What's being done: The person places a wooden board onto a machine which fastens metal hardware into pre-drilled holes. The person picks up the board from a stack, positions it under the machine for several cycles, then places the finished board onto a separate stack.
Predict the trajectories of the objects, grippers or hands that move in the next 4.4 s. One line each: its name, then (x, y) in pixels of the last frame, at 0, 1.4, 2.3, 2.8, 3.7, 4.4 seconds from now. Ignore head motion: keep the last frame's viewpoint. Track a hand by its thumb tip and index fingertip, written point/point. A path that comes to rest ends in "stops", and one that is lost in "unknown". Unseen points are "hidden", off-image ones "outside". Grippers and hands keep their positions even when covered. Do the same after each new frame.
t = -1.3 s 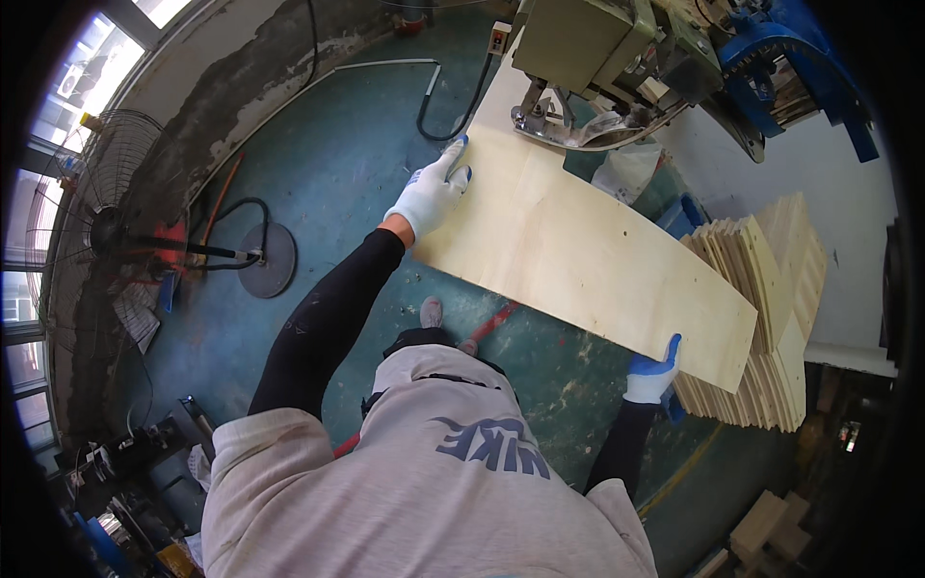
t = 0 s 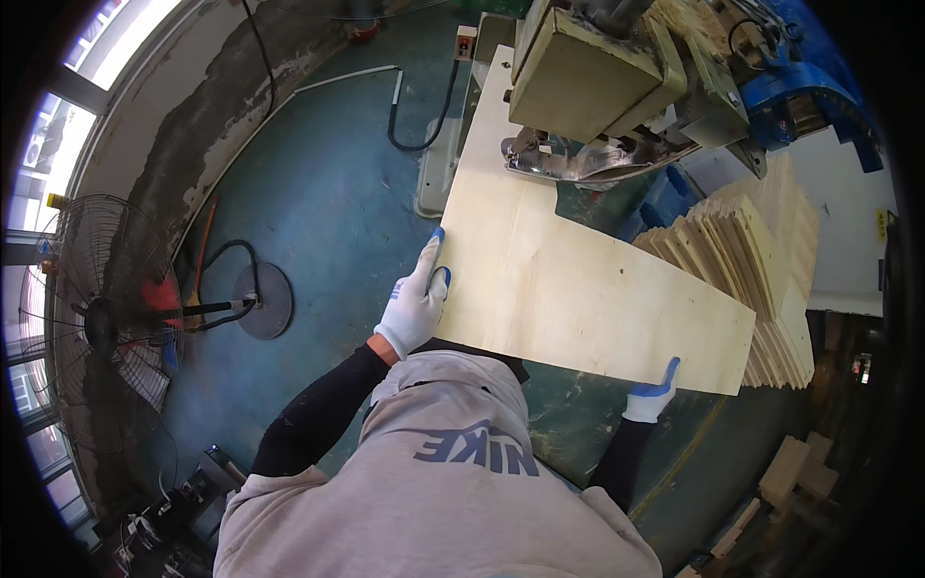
L-shaped plywood board: (556, 282) (467, 207) (462, 204) (377, 202) (391, 195) (398, 196)
left hand: (440, 272)/(435, 234) (324, 176)/(319, 149) (322, 154)/(321, 129) (213, 177)/(211, 160) (239, 176)/(234, 155) (234, 159)/(229, 149)
right hand: (676, 361)/(667, 343) (606, 279)/(598, 263) (643, 320)/(634, 297) (568, 280)/(556, 260) (579, 272)/(570, 256) (645, 298)/(637, 277)

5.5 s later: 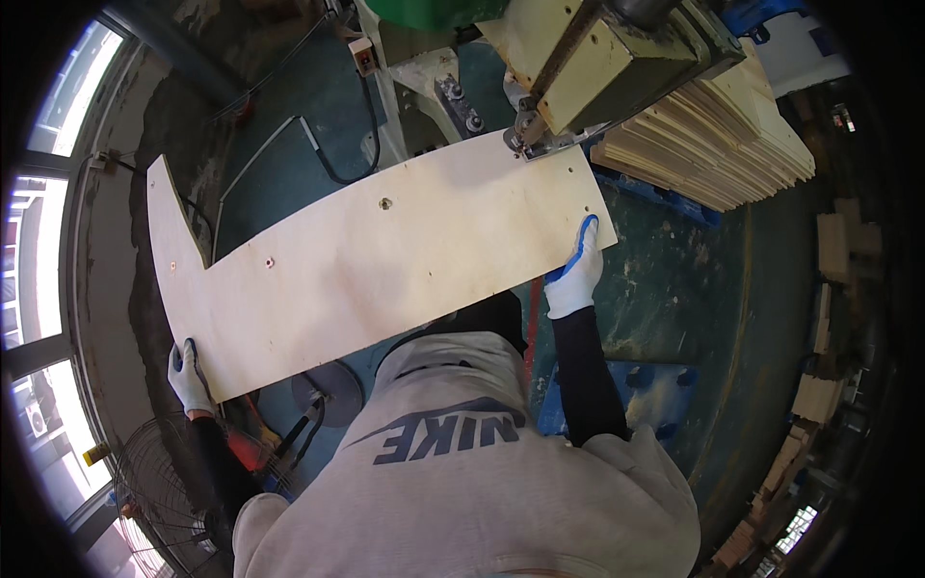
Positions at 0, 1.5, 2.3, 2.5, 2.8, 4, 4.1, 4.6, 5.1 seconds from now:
L-shaped plywood board: (354, 275) (330, 304) (327, 286) (325, 288) (319, 281) (303, 265) (305, 262) (301, 254) (302, 271)
left hand: (186, 338)/(185, 335) (185, 392)/(198, 407) (187, 386)/(200, 393) (187, 384)/(200, 391) (177, 375)/(189, 386) (179, 379)/(191, 383) (175, 375)/(188, 380) (164, 363)/(176, 372) (168, 404)/(181, 409)
right hand: (594, 221)/(581, 206) (572, 225)/(553, 205) (553, 207)/(547, 196) (550, 210)/(543, 198) (522, 234)/(520, 219) (501, 192)/(495, 186) (499, 195)/(492, 191) (491, 206)/(483, 207) (504, 196)/(491, 193)

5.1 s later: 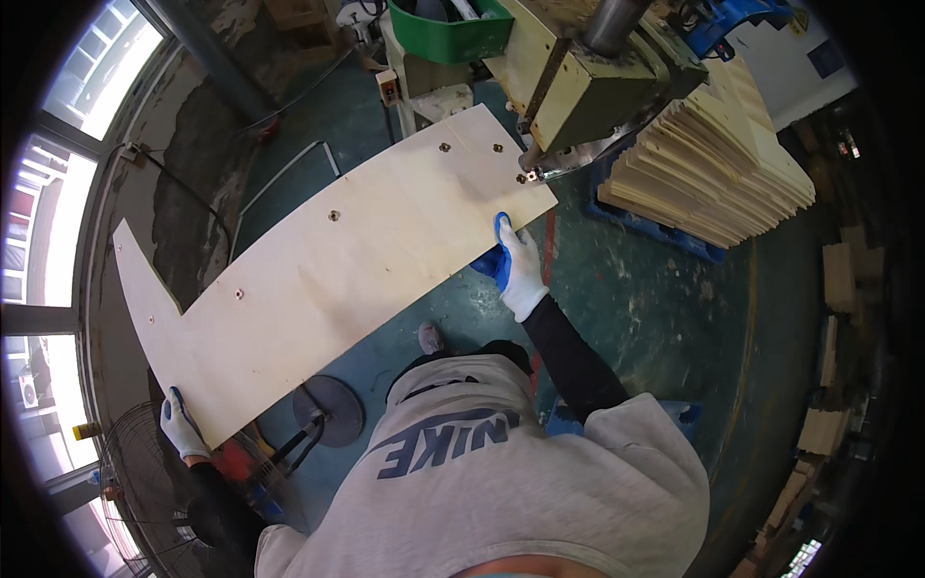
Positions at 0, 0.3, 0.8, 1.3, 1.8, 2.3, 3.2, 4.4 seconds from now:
L-shaped plywood board: (315, 275) (300, 286) (325, 309) (321, 355) (618, 285) (741, 260) (751, 121) (746, 117)
left hand: (169, 390)/(182, 397) (144, 430)/(156, 434) (193, 447)/(208, 452) (157, 447)/(168, 460) (439, 394)/(448, 396) (668, 279)/(659, 275) (739, 111)/(722, 92) (744, 134)/(739, 118)
right hand: (503, 217)/(492, 215) (501, 219)/(493, 213) (518, 204)/(504, 197) (537, 305)/(514, 293) (701, 320)/(703, 287) (745, 281)/(744, 267) (775, 137)/(769, 130) (767, 137)/(768, 130)

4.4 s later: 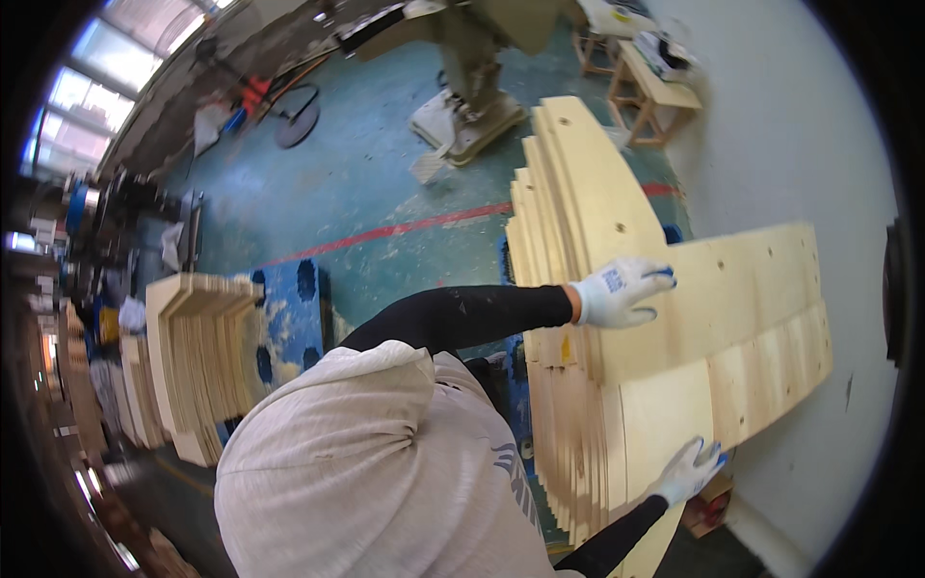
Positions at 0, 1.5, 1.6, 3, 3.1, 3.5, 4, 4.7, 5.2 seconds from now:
L-shaped plywood board: (159, 332) (137, 324) (136, 323) (150, 276) (160, 252) (220, 161) (171, 123) outside (224, 74)
left hand: (640, 312)/(659, 279) (186, 289)/(175, 309) (185, 289)/(175, 308) (190, 277)/(187, 285) (182, 258)/(183, 260) (143, 240)/(170, 222) (152, 169)/(167, 151) (299, 170)/(321, 161) (292, 98)/(305, 106)
right hand: (706, 441)/(723, 445) (273, 200)/(278, 201) (272, 202)/(276, 203) (283, 216)/(288, 216) (275, 220)/(280, 214) (293, 157)/(312, 121) (348, 154)/(351, 155) (296, 288)/(314, 294) (289, 276)/(326, 269)

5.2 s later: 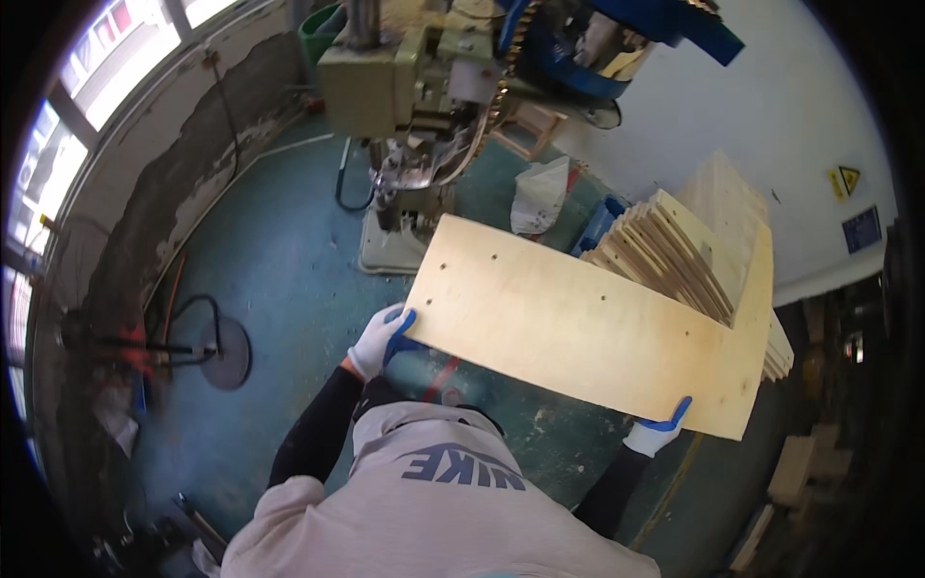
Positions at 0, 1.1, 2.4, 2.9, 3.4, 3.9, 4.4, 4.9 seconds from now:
L-shaped plywood board: (600, 329) (459, 283) (456, 269) (455, 266) (456, 266) (478, 282) (478, 289) (476, 293)
left hand: (410, 313)/(425, 311) (303, 233)/(313, 235) (310, 211)/(311, 203) (292, 231)/(297, 221) (307, 215)/(306, 200) (346, 206)/(353, 194) (352, 198)/(359, 185) (345, 208)/(353, 208)
right hand: (690, 400)/(683, 379) (534, 341)/(527, 323) (543, 330)/(536, 310) (551, 338)/(542, 318) (555, 350)/(549, 327) (570, 381)/(568, 359) (550, 396)/(552, 375) (548, 405)/(551, 383)

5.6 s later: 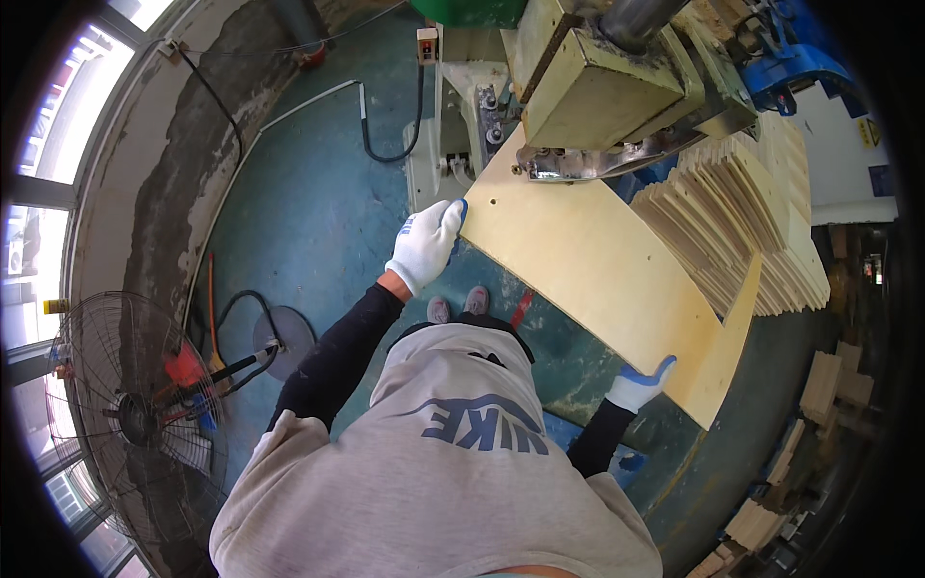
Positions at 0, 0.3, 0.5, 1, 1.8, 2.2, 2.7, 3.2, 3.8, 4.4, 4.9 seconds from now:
L-shaped plywood board: (619, 275) (618, 271) (632, 282) (623, 281) (629, 277) (630, 283) (580, 272) (564, 283) (556, 240) stops
left hand: (461, 204)/(453, 226) (457, 189)/(452, 205) (464, 166)/(460, 181) (494, 156)/(484, 167) (485, 170)/(477, 182) (473, 171)/(470, 178) (368, 215)/(374, 233) (305, 214)/(298, 193) (329, 185)/(311, 160) (337, 169)/(324, 148) (286, 206)/(305, 186)
right hand: (676, 361)/(671, 338) (674, 363)/(671, 338) (681, 359)/(676, 332) (662, 373)/(660, 349) (672, 369)/(669, 346) (671, 370)/(668, 346) (643, 371)/(637, 344) (587, 334)/(577, 306) (600, 284)/(590, 262) (633, 303)/(621, 277) (642, 316)/(632, 290)

